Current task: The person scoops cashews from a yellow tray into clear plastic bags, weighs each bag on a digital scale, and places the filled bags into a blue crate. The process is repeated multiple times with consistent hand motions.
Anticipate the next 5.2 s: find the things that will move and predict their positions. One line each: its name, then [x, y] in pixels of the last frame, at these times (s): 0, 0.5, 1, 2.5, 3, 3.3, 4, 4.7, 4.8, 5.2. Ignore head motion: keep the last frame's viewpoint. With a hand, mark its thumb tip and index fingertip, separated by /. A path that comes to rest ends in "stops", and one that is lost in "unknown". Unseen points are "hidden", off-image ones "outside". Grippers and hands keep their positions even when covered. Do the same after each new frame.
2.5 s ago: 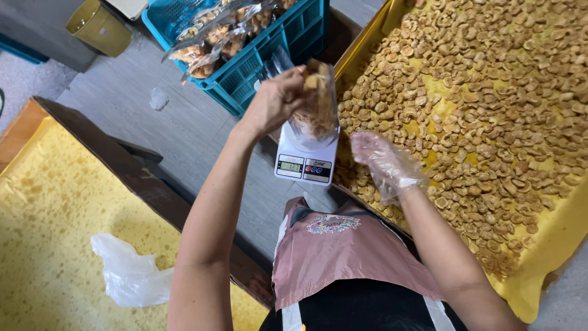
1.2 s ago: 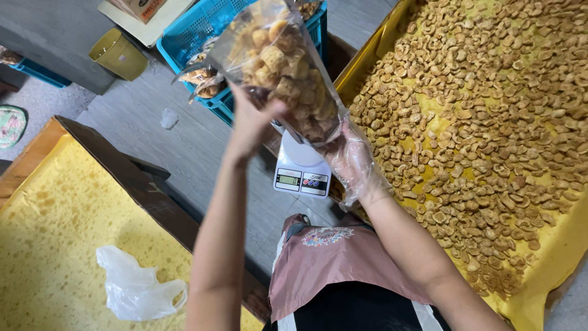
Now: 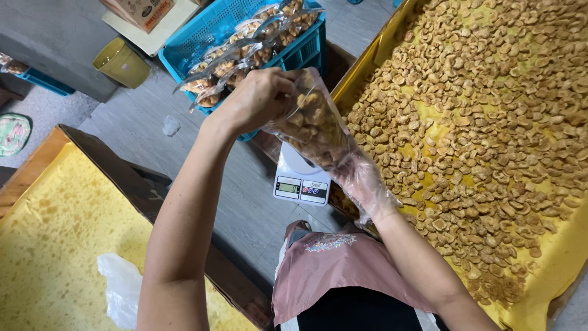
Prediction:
clear pouch filled with cashews: [311, 120] [299, 135] [300, 147] [284, 159] [283, 183] [310, 226] [311, 215] [312, 220] [312, 222] [317, 219]
left hand: [295, 97]/[301, 92] [277, 113]/[280, 104] [188, 229]/[185, 234] [257, 149]/[260, 136] [267, 161]/[259, 158] [296, 184]/[287, 185] [284, 173]/[278, 170] [309, 165]/[307, 157] [316, 170]/[312, 161] [278, 190]/[274, 187]
right hand: [349, 144]/[338, 133] [343, 151]/[328, 143] [335, 153]/[318, 153] [329, 163]/[312, 161] [324, 189]/[317, 176] [301, 188]/[296, 177] [301, 170]/[293, 159] [321, 164]/[313, 157] [318, 164]/[312, 158] [327, 164]/[321, 161]

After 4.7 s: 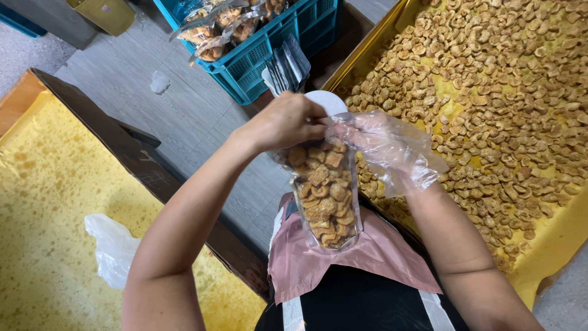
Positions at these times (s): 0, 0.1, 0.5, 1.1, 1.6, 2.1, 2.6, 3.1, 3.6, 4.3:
clear pouch filled with cashews: [323, 188] [322, 190] [326, 188] [276, 132] outside [200, 17] [190, 4] [190, 4] hidden hidden
empty silver-backed clear pouch: hidden hidden hidden hidden hidden hidden hidden hidden [250, 102] [276, 236]
left hand: [328, 130]/[324, 122] [334, 137]/[329, 127] [289, 154]/[284, 151] [244, 120]/[266, 101] outside [193, 25]/[189, 0] [279, 88]/[270, 90] [283, 80]/[280, 81] [250, 108]/[254, 112] [259, 234]/[266, 238]
right hand: [338, 131]/[330, 123] [336, 131]/[329, 123] [343, 132]/[337, 128] [370, 102]/[348, 98] [330, 85]/[321, 86] [335, 80]/[326, 83] [334, 65]/[324, 69] [332, 69]/[328, 71] [274, 85]/[271, 55] [244, 230]/[228, 223]

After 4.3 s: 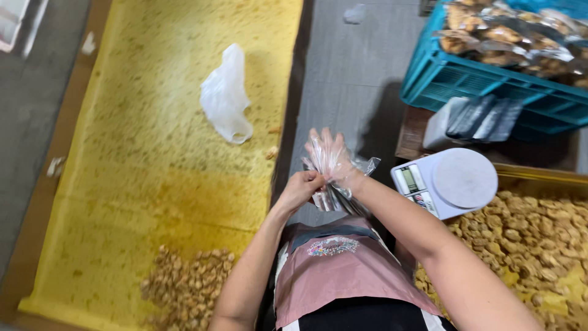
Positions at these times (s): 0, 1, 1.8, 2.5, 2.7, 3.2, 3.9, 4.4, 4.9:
empty silver-backed clear pouch: [333, 193] [191, 265] [183, 285] [162, 313] [161, 306] [164, 306] [155, 306] outside outside
left hand: [326, 180]/[327, 188] [214, 256]/[215, 257] [196, 294]/[170, 293] outside outside [157, 330]/outside outside outside outside
right hand: [316, 162]/[310, 144] [189, 257]/[201, 261] [176, 280]/[187, 279] [168, 284]/[176, 277] [168, 283]/[167, 282] [165, 292]/[165, 291] [159, 285]/[159, 285] outside/[133, 321] [222, 326]/[197, 313]

